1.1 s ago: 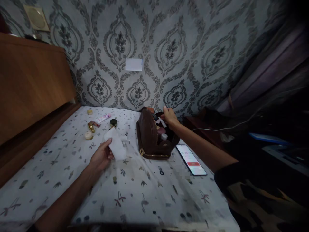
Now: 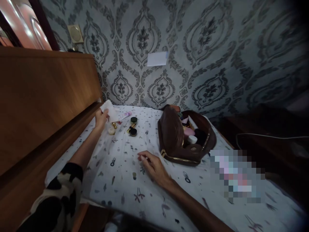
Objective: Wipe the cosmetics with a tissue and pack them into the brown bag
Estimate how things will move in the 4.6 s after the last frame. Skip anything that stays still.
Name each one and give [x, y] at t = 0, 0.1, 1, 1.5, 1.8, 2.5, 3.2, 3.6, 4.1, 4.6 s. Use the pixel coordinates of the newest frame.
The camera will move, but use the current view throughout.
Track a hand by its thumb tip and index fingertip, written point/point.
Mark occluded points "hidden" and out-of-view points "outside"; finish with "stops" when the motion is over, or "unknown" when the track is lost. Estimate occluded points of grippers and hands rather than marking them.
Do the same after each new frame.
white tissue: [107, 108] [107, 110] [120, 121] [117, 115] [127, 129] [133, 135] [139, 142] [142, 146] [142, 147] [139, 145]
pink lip gloss tube: [118, 122] [118, 122] hidden hidden hidden [144, 146] [137, 153] [146, 145] [149, 146] [143, 153]
gold cosmetic tube: [114, 125] [114, 125] [115, 124] [115, 124] [122, 138] [123, 139] stops
left hand: [109, 108]/[108, 111] [113, 113]/[111, 114] [121, 124]/[121, 121] [122, 114]/[120, 113] [130, 127]/[128, 124] unknown
right hand: [141, 156]/[137, 157] [141, 156]/[138, 158] [143, 157]/[139, 160] [142, 157]/[139, 159] [143, 152]/[141, 148] [148, 146]/[147, 146] [140, 155]/[139, 151] [145, 150]/[147, 147] [147, 149]/[149, 147] [143, 159]/[142, 152]

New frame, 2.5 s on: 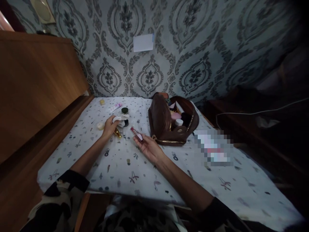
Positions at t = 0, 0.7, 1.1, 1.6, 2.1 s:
white tissue: [124, 125] [130, 130] [134, 134] [134, 135] [131, 133]
pink lip gloss tube: [137, 134] [130, 141] [139, 133] [141, 133] [137, 141]
right hand: [139, 133]/[139, 134] [132, 143]/[131, 139] [137, 137]/[138, 135] [138, 136]/[141, 134] [135, 145]/[134, 140]

